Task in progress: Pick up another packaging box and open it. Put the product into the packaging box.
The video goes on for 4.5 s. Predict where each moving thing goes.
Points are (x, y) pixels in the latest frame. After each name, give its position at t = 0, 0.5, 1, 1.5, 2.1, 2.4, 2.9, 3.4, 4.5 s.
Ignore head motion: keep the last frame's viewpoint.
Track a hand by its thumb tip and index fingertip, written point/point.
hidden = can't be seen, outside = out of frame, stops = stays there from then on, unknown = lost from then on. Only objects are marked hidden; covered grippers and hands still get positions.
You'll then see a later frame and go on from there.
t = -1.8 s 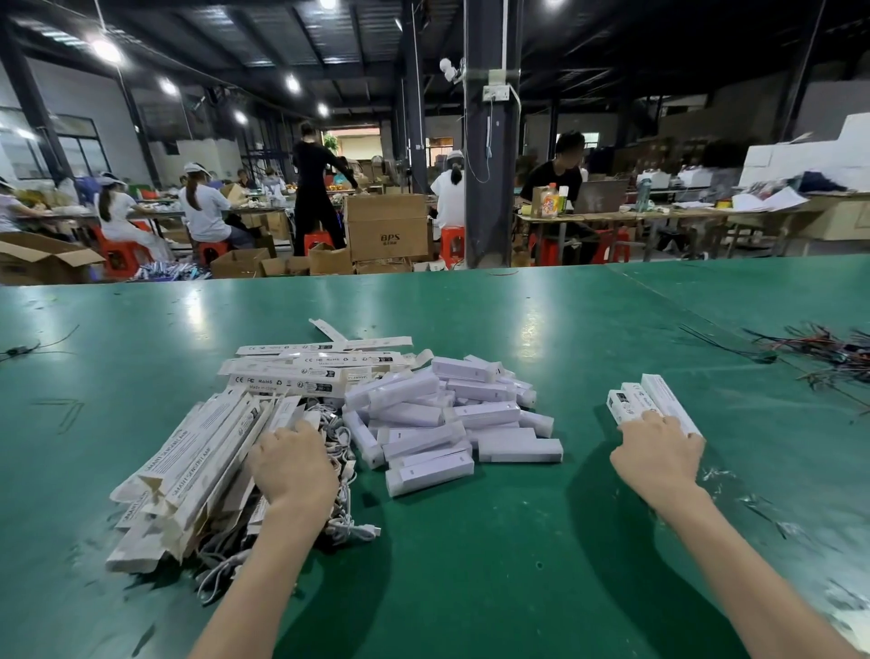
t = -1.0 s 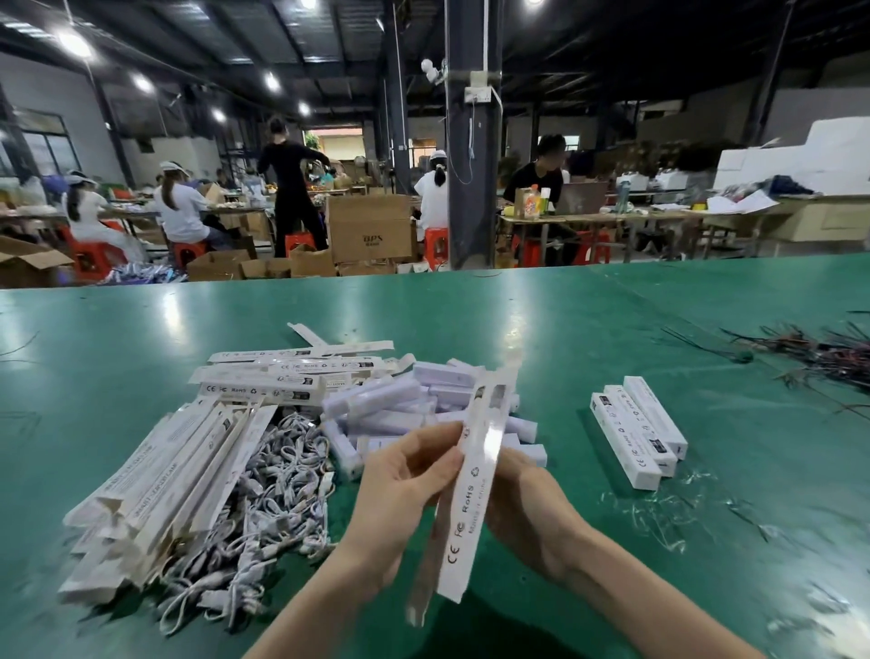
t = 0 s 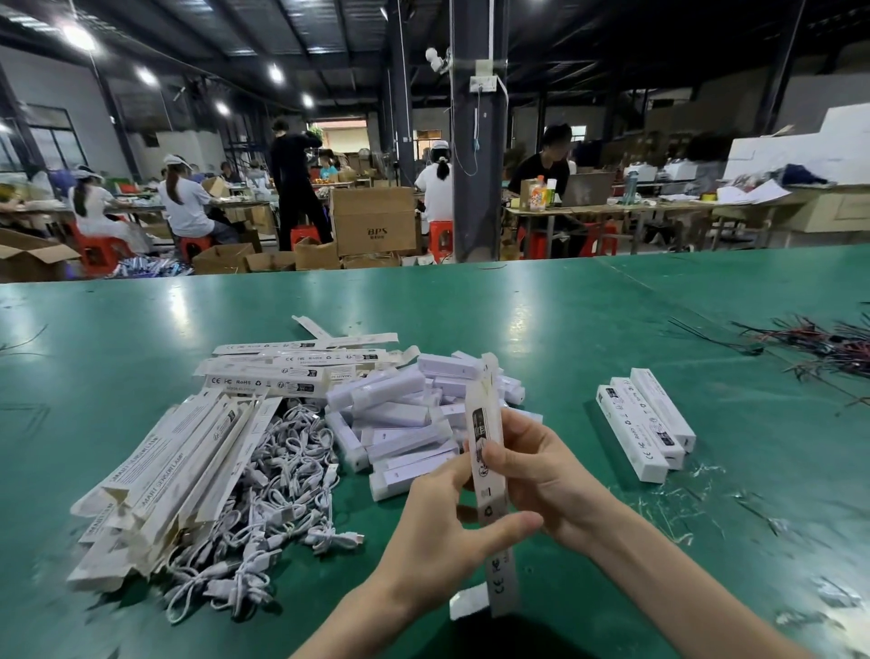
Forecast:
white printed packaging box: (491, 489) (428, 425) (436, 425) (476, 432) (494, 461) (489, 456) (485, 460) (489, 462) (523, 479)
left hand: (538, 511)/(520, 467) (456, 443)/(455, 420) (463, 439)/(419, 379) (491, 465)/(463, 394) (453, 423)/(458, 409) (460, 429)/(438, 400) (456, 437)/(445, 417) (460, 436)/(466, 414) (476, 472)/(482, 430)
right hand: (481, 461)/(459, 429) (440, 503)/(442, 451) (449, 461)/(467, 395) (476, 429)/(477, 366) (452, 469)/(440, 403) (454, 464)/(454, 425) (451, 468)/(447, 436) (452, 463)/(464, 421) (462, 472)/(462, 413)

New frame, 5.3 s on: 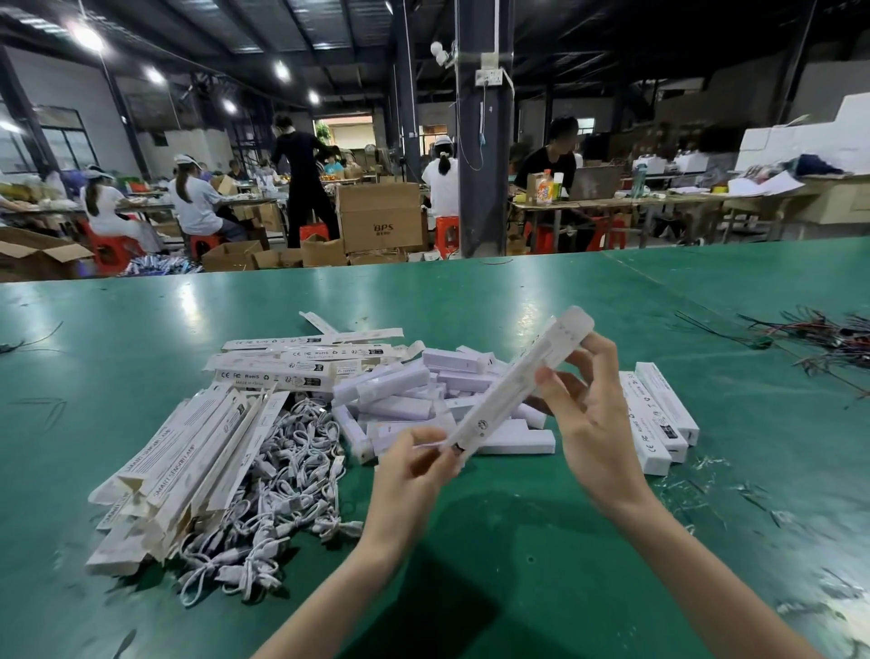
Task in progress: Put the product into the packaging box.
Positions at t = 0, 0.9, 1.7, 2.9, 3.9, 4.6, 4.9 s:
white printed packaging box: (517, 385) (494, 432) (489, 434) (498, 441) (485, 452) (493, 440) (483, 420)
white rectangular light bar: (412, 431) (412, 433) (412, 391) (401, 418) (417, 421) (464, 427) hidden
left hand: (456, 453)/(445, 439) (406, 431)/(396, 417) (400, 405)/(392, 396) (379, 395)/(392, 401) (425, 405)/(411, 372) (455, 428)/(469, 402) (371, 389)/(384, 372)
right hand: (539, 368)/(551, 339) (483, 435)/(483, 413) (469, 442)/(477, 428) (481, 450)/(459, 440) (475, 467)/(440, 452) (469, 453)/(448, 433) (477, 438)/(465, 412)

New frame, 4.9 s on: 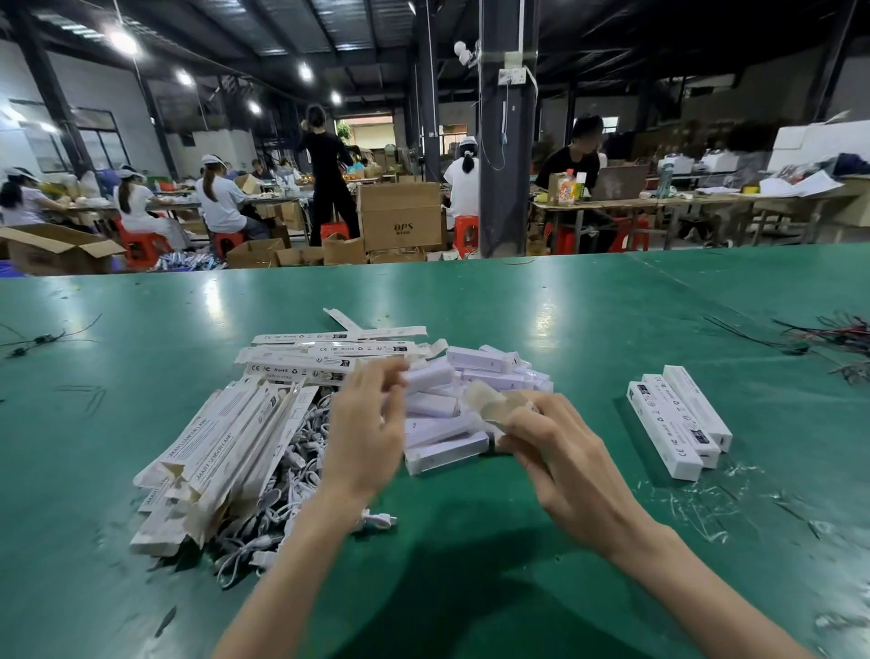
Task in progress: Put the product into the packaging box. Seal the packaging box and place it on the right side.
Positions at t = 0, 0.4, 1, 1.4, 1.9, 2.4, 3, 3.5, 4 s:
white printed packaging box: (514, 419) (518, 422) (516, 428) (509, 427) (516, 443) (523, 437) (521, 439) (537, 453) (537, 424)
coiled white USB cable: hidden hidden (340, 401) (420, 359) (475, 427) (481, 424) (489, 420) (510, 435) (487, 403)
left hand: (400, 385)/(413, 368) (356, 432)/(352, 435) (356, 395)/(348, 401) (421, 370)/(413, 363) (467, 425)/(481, 421) (454, 426)/(496, 415) (480, 417)/(482, 398) (505, 429)/(509, 401) (459, 391)/(471, 366)
right hand: (506, 436)/(496, 410) (507, 437)/(505, 407) (502, 440)/(500, 408) (515, 455)/(484, 428) (515, 463)/(473, 443) (506, 456)/(478, 435) (494, 448)/(480, 432) (505, 446)/(537, 424) (500, 439)/(552, 375)

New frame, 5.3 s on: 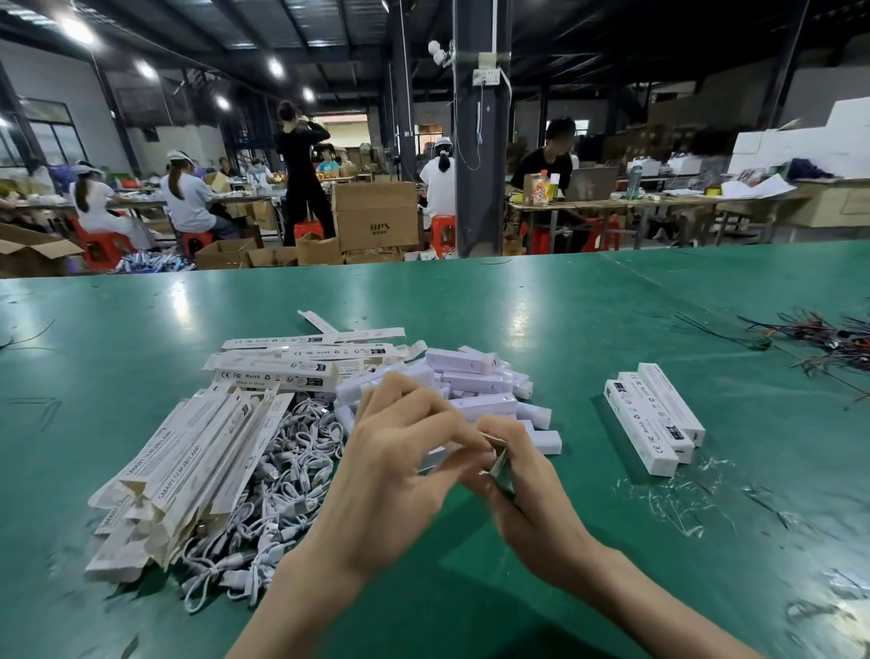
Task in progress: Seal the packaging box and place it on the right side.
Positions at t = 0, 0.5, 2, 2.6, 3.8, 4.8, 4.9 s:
white printed packaging box: (500, 459) (487, 457) (530, 448) (512, 450) (509, 458) (495, 416) (552, 389)
left hand: (492, 446)/(484, 441) (475, 447)/(455, 414) (506, 441)/(515, 431) (494, 440)/(498, 427) (488, 447)/(489, 427) (440, 420)/(443, 395) (425, 428)/(429, 405)
right hand: (462, 464)/(463, 434) (460, 461)/(464, 431) (510, 436)/(516, 437) (485, 453)/(492, 442) (474, 455)/(470, 412) (489, 431)/(504, 424) (543, 403)/(557, 395)

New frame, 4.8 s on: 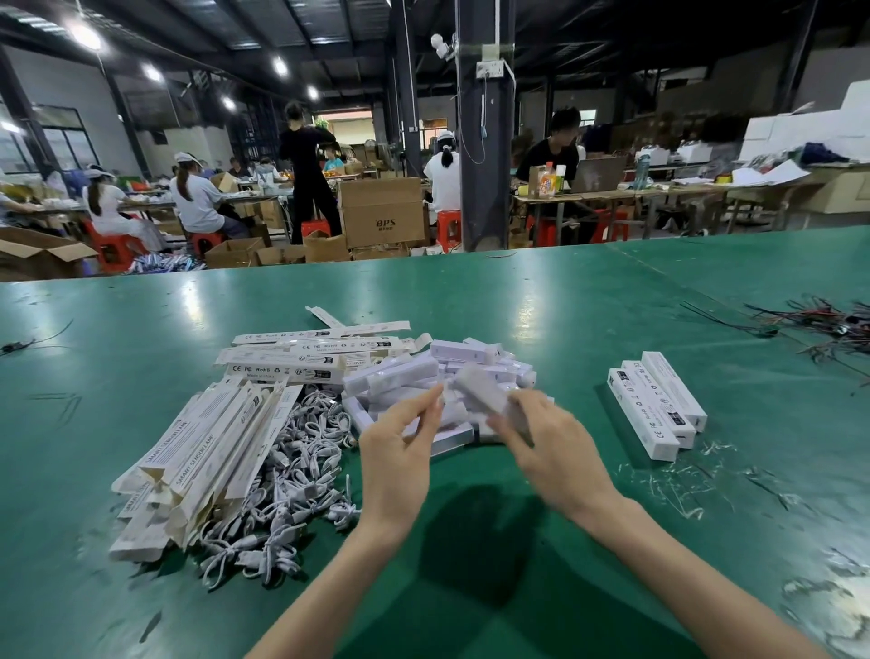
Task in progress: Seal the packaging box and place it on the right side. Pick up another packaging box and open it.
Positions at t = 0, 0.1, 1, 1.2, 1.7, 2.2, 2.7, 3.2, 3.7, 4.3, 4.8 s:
white printed packaging box: (495, 399) (553, 375) (614, 425) (600, 405) stops
white printed packaging box: (284, 372) (284, 372) (284, 372) (284, 372) (286, 356) (365, 279) (474, 461) (478, 470) (464, 418) (490, 395) (500, 407)
left hand: (443, 406)/(446, 382) (429, 415)/(433, 393) (429, 413)/(422, 411) (355, 356)/(358, 348) (310, 354)/(328, 339) (351, 258)/(337, 264) (454, 389)/(465, 395) (469, 422)/(486, 408) (481, 398)/(455, 342) (489, 405)/(468, 370) (471, 389)/(453, 359)
right hand: (492, 416)/(506, 410) (545, 389)/(559, 381) (573, 436)/(551, 402) (568, 446)/(536, 409) (557, 451)/(526, 423) (526, 406)/(513, 383) (469, 436)/(431, 459) (454, 476)/(441, 460) (462, 435)/(477, 378) (484, 430)/(484, 354) (505, 442)/(478, 384)

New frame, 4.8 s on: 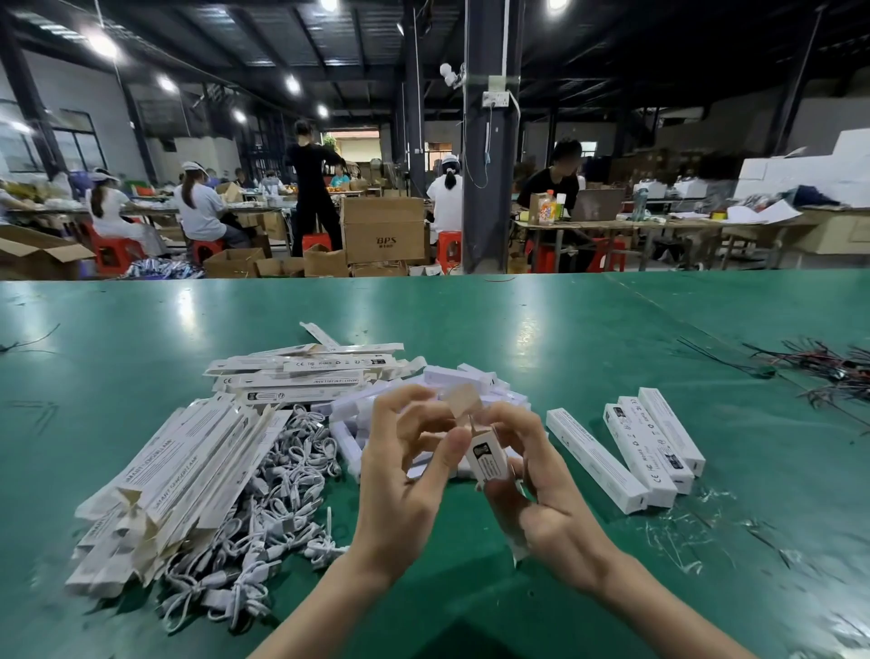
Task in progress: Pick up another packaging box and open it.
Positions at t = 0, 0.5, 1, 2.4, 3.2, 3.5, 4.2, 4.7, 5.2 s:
white printed packaging box: (492, 465) (498, 469) (505, 456) (479, 442) (489, 430) (498, 463) (491, 449) (494, 450) (501, 448)
left hand: (463, 429)/(445, 396) (481, 443)/(475, 424) (479, 436)/(484, 420) (430, 430)/(434, 424) (443, 465)/(458, 470) (483, 460)/(469, 413) (489, 452)/(489, 414) (489, 459)/(485, 420) (417, 466)/(401, 463)
right hand: (496, 484)/(470, 424) (465, 476)/(471, 424) (477, 463)/(491, 411) (480, 460)/(489, 413) (504, 434)/(539, 387) (489, 450)/(501, 401) (481, 460)/(489, 423) (483, 460)/(491, 418) (498, 469)/(502, 433)

